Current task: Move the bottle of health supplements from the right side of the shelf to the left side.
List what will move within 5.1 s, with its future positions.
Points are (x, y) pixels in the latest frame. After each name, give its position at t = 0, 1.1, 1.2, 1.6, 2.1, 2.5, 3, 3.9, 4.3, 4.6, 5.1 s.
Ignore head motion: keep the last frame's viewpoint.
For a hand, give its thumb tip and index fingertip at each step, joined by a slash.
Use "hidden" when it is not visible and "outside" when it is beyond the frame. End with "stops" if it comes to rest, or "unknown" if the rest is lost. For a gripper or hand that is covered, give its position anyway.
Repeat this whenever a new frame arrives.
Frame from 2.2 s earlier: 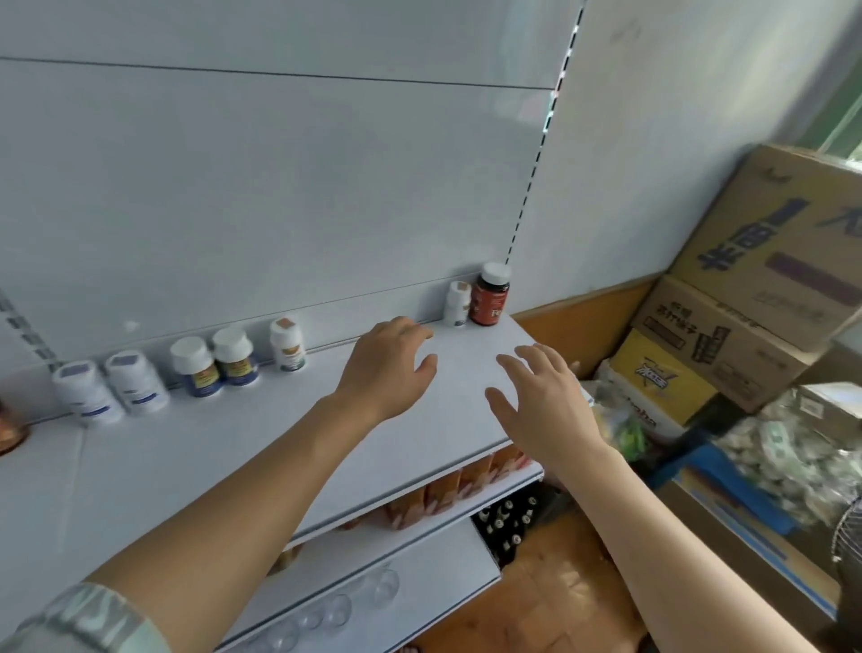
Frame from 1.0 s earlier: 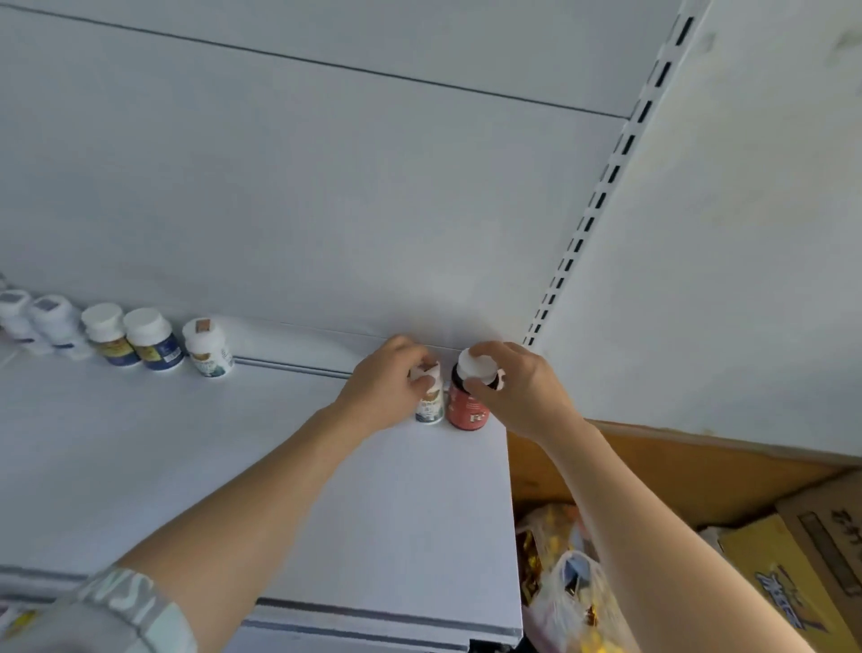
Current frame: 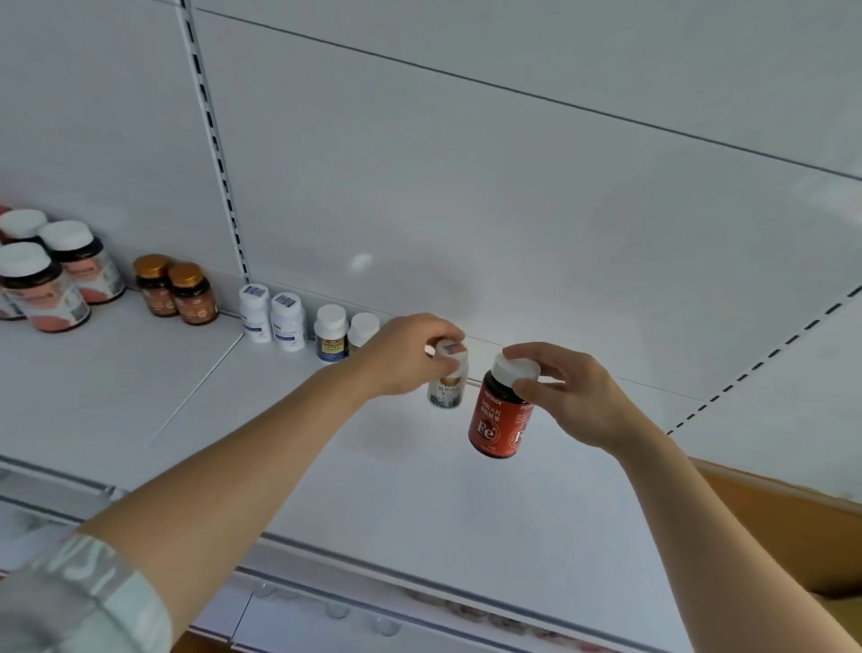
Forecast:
red Fe supplement bottle with white cap: (502, 408) (498, 386) (499, 383) (508, 376) (412, 371) (129, 400) outside outside outside outside outside
left hand: (453, 360)/(460, 337) (436, 361)/(445, 351) (435, 363)/(445, 352) (448, 336)/(442, 329) (345, 340)/(347, 321) (85, 380)/(85, 337) outside outside outside outside outside
right hand: (520, 382)/(507, 357) (512, 366)/(499, 340) (514, 363)/(501, 336) (526, 355)/(510, 327) (413, 345)/(420, 318) (121, 359)/(153, 321) outside outside outside outside outside

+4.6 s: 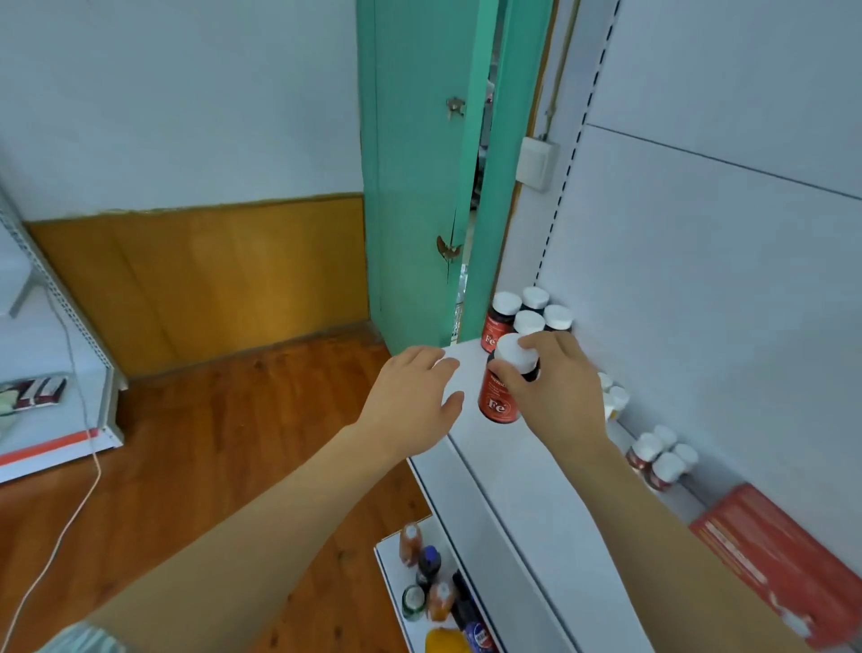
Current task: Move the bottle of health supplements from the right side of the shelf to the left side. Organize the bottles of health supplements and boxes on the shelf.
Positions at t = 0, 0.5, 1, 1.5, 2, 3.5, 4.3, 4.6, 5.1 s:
red Fe supplement bottle with white cap: (505, 382) (471, 330) stops
left hand: (462, 385)/(458, 353) (448, 314)/(454, 303) (467, 294)/(483, 289) (497, 283)/(511, 277) (514, 300)/(538, 290) (468, 324)/(506, 297) (532, 356)/(567, 331) (553, 397)/(579, 375) (551, 400)/(578, 384)
right hand: (495, 362)/(524, 343) (466, 318)/(490, 309) (467, 319)/(488, 312) (496, 299)/(515, 298) (510, 337)/(555, 307) (506, 360)/(518, 331) (559, 388)/(601, 367) (563, 416)/(596, 402) (573, 424)/(595, 408)

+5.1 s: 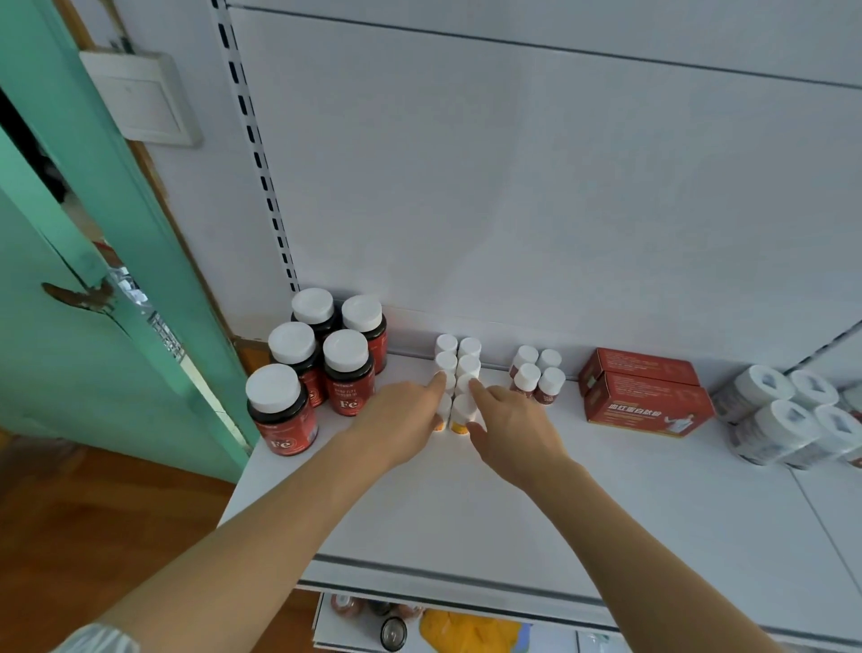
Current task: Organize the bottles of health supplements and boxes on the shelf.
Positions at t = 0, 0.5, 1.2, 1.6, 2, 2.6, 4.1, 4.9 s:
left hand: (434, 409)/(439, 369) (454, 413)/(442, 370) (442, 355)/(443, 339) (446, 349)/(441, 340) (487, 339)/(481, 317) (531, 382)/(524, 362) (637, 404)/(616, 361) (620, 400)/(602, 374)
right hand: (473, 416)/(472, 380) (463, 420)/(470, 373) (473, 354)/(473, 354) (474, 356)/(473, 352) (530, 356)/(533, 341) (563, 395)/(560, 369) (681, 418)/(685, 372) (673, 410)/(678, 371)

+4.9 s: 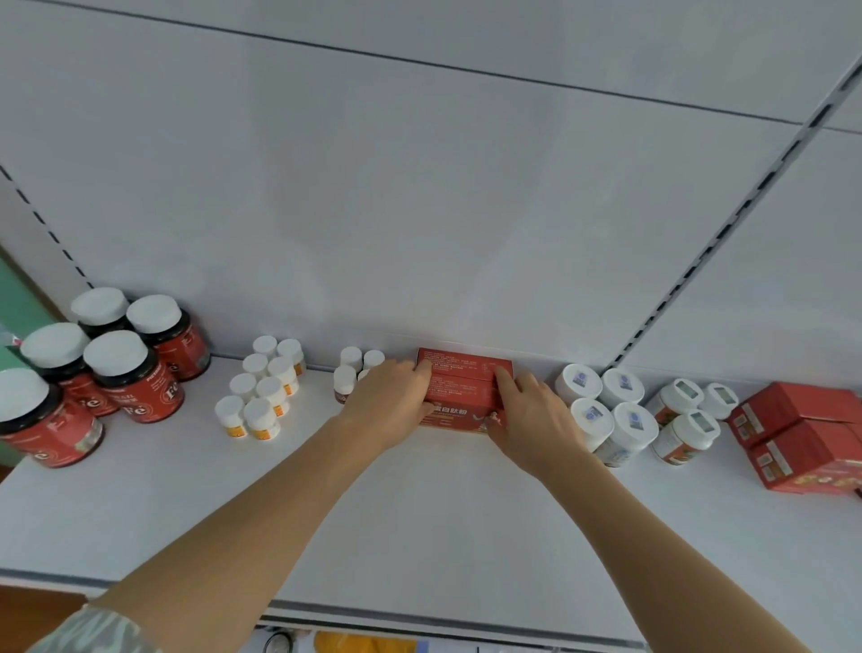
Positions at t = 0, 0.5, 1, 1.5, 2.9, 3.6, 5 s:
left hand: (434, 401)/(422, 375) (487, 387)/(463, 348) (602, 451)/(585, 384) (588, 436)/(577, 371) (697, 435)/(686, 389) (701, 441)/(683, 387) (824, 455)/(802, 385)
right hand: (485, 410)/(498, 370) (531, 407)/(545, 369) (631, 449)/(645, 378) (621, 444)/(626, 379) (737, 427)/(727, 410) (734, 430)/(732, 406) outside

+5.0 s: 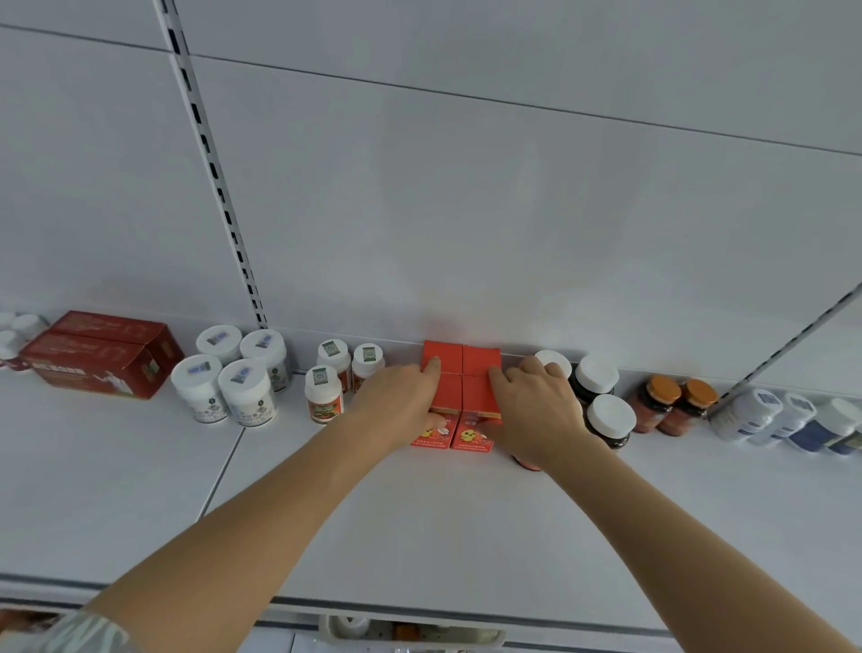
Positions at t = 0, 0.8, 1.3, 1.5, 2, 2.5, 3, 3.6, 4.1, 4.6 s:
left hand: (445, 409)/(436, 342) (450, 416)/(430, 344) (562, 429)/(544, 343) (574, 441)/(554, 349) (557, 436)/(549, 351) (560, 444)/(546, 351) (697, 415)/(666, 377) (668, 408)/(661, 385) (642, 425)/(649, 399) (742, 407)/(728, 358)
right hand: (468, 414)/(496, 383) (472, 425)/(501, 373) (588, 427)/(610, 352) (607, 456)/(617, 354) (599, 444)/(612, 360) (598, 452)/(618, 357) (700, 421)/(703, 378) (710, 426)/(709, 404) (704, 424)/(704, 404) (770, 408)/(777, 385)

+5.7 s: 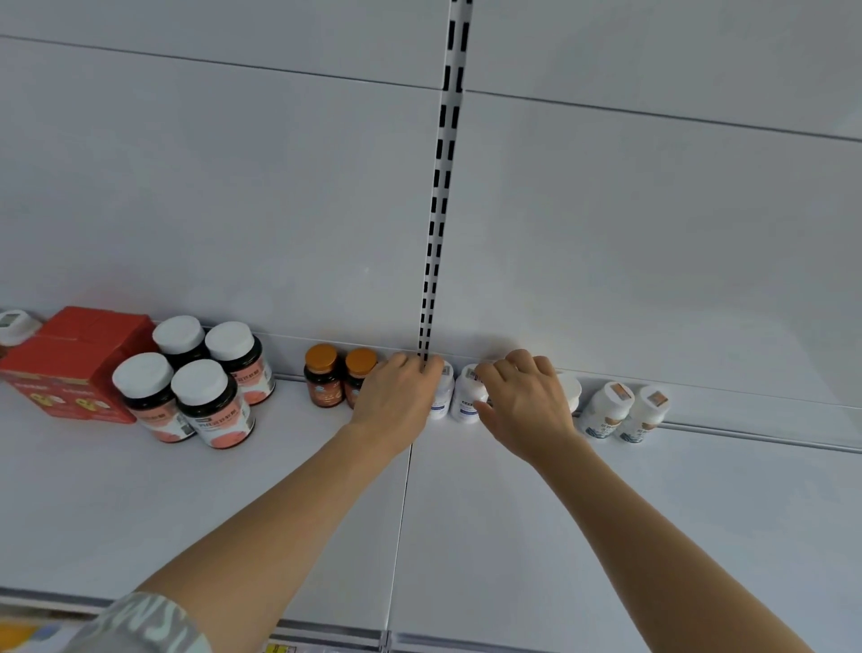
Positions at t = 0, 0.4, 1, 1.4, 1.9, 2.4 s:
left hand: (416, 411)/(425, 376) (450, 387)/(439, 358) (507, 415)/(515, 391) (499, 415)/(508, 391) (512, 413)/(514, 384) (594, 423)/(601, 390)
right hand: (487, 407)/(492, 387) (521, 400)/(531, 375) (576, 412)/(584, 395) (575, 410)/(581, 396) (574, 414)/(581, 392) (655, 426)/(662, 398)

